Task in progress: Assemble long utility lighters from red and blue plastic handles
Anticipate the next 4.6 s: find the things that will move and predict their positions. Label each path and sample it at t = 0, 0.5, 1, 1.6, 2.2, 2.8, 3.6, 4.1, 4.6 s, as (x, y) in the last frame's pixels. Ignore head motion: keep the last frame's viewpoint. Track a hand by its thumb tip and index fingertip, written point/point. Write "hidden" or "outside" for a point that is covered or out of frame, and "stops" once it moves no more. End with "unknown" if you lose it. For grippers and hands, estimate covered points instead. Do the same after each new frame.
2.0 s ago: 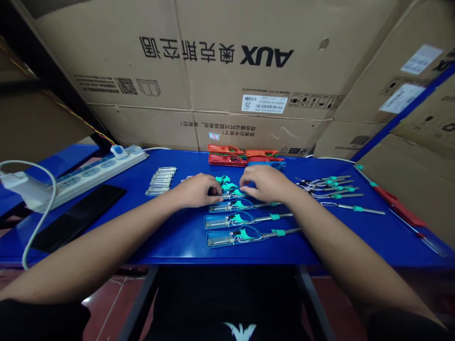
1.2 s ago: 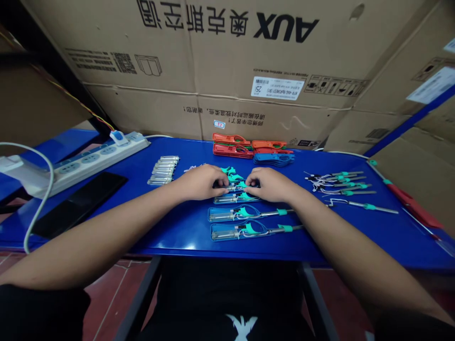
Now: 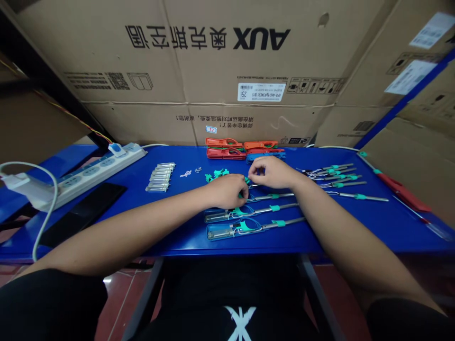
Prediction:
green plastic trigger: (237, 212) (237, 212) (237, 212) (237, 212) (237, 212) (237, 212) (237, 212) (242, 211) (275, 194)
green plastic trigger: (239, 198) (239, 198) (239, 198) (243, 195) (311, 211) (322, 206) (250, 208) hidden hidden
green plastic trigger: (247, 180) (251, 180) (255, 179) (256, 184) (277, 171) (340, 206) hidden hidden hidden
left hand: (243, 201)/(246, 201) (239, 193)/(245, 194) (232, 196)/(232, 194) (229, 201)/(232, 197) (244, 215)/(249, 213) (242, 216)/(247, 216) (222, 216)/(220, 215) (218, 214)/(227, 212) (230, 213)/(232, 213)
right hand: (251, 178)/(251, 179) (261, 184)/(260, 184) (247, 187)/(246, 186) (245, 192)/(250, 192) (263, 177)/(268, 180) (322, 212)/(323, 209) (239, 214)/(247, 217) (238, 213)/(249, 217) (272, 190)/(277, 200)

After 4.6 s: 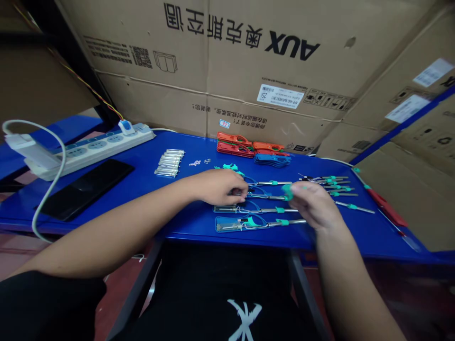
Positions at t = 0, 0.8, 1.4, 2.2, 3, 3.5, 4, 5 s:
green plastic trigger: (251, 223) (251, 223) (266, 192) (230, 160) hidden hidden hidden hidden
green plastic trigger: (287, 191) (262, 223) (278, 190) (232, 158) hidden hidden hidden hidden
left hand: (241, 204)/(241, 205) (235, 232)/(228, 225) (235, 230)/(227, 223) (219, 175)/(216, 173) (227, 172)/(227, 160) (225, 166)/(226, 161) (232, 187)/(231, 183) (236, 196)/(235, 193)
right hand: (285, 187)/(286, 198) (251, 223)/(260, 230) (262, 195)/(268, 199) (222, 163)/(226, 162) (238, 173)/(232, 162) (243, 167)/(238, 161) (244, 185)/(243, 185) (248, 197)/(249, 197)

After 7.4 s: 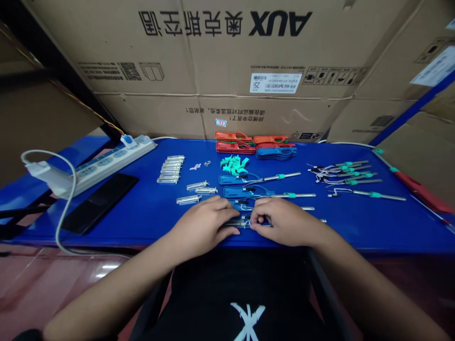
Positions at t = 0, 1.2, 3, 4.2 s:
clear gas tank: (196, 186) (196, 186) (196, 186) (197, 168)
right hand: (255, 225)/(255, 229) (260, 231)/(262, 222) (194, 164)/(198, 164) (209, 164)/(209, 172)

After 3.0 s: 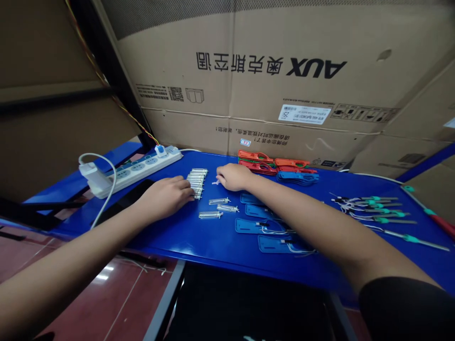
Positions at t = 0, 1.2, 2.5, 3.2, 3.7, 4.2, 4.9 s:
clear gas tank: (227, 208) (227, 208) (227, 208) (230, 208) (228, 202) (214, 218) (191, 210)
clear gas tank: (218, 201) (224, 184) (199, 207) hidden hidden hidden hidden
right hand: (219, 179)/(221, 179) (235, 181)/(234, 189) (232, 188)/(232, 192) (241, 210)/(241, 210) (238, 195)/(242, 207) (222, 215)/(221, 217) (218, 176)/(219, 177)

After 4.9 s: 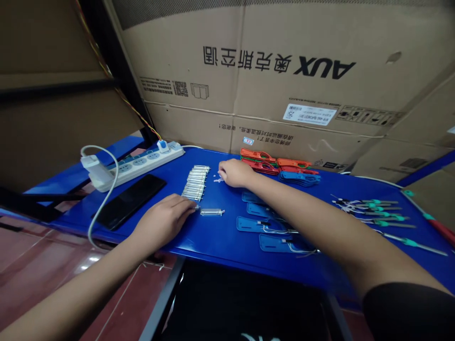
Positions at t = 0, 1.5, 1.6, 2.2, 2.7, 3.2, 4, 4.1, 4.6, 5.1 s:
clear gas tank: (211, 212) (215, 211) (216, 212) (201, 219) hidden hidden hidden hidden hidden hidden
left hand: (194, 210)/(195, 207) (218, 215)/(218, 210) (218, 216)/(218, 211) (205, 223)/(209, 219) (198, 194)/(198, 176) (207, 173)/(203, 165) (214, 190)/(217, 180) (218, 184)/(219, 174) (213, 164)/(209, 161) (214, 171)/(211, 166)
right hand: (220, 173)/(221, 174) (226, 208)/(226, 214) (227, 211)/(225, 218) (224, 181)/(227, 184) (249, 176)/(242, 172) (315, 179)/(307, 177) (306, 187)/(298, 184) (306, 187)/(297, 184) (305, 190)/(296, 186) (318, 202)/(311, 203)

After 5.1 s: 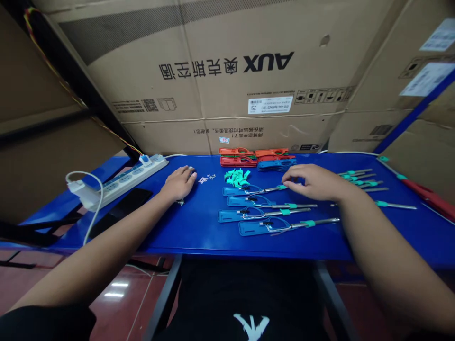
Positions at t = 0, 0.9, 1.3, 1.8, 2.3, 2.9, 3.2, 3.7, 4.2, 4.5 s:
metal nozzle with green collar and wires: (307, 224) (301, 224) (289, 227) (291, 227) (290, 222) (292, 220) stops
metal nozzle with green collar and wires: (290, 206) hidden hidden hidden hidden hidden (277, 205) (278, 203) (283, 206) (283, 206)
left hand: (195, 175)/(194, 171) (249, 213)/(252, 206) (232, 220)/(235, 218) (243, 228)/(249, 222) (240, 227)/(244, 223) (230, 211)/(235, 215) (231, 204)/(235, 205) (231, 201)/(238, 200) (229, 193)/(237, 196) (229, 194)/(236, 197)
right hand: (286, 184)/(283, 186) (288, 218)/(272, 205) (266, 225)/(266, 224) (269, 222)/(269, 225) (267, 217)/(267, 219) (248, 212)/(248, 215) (253, 199)/(255, 201) (256, 196)/(256, 198) (251, 188)/(252, 190) (250, 185)/(253, 185)

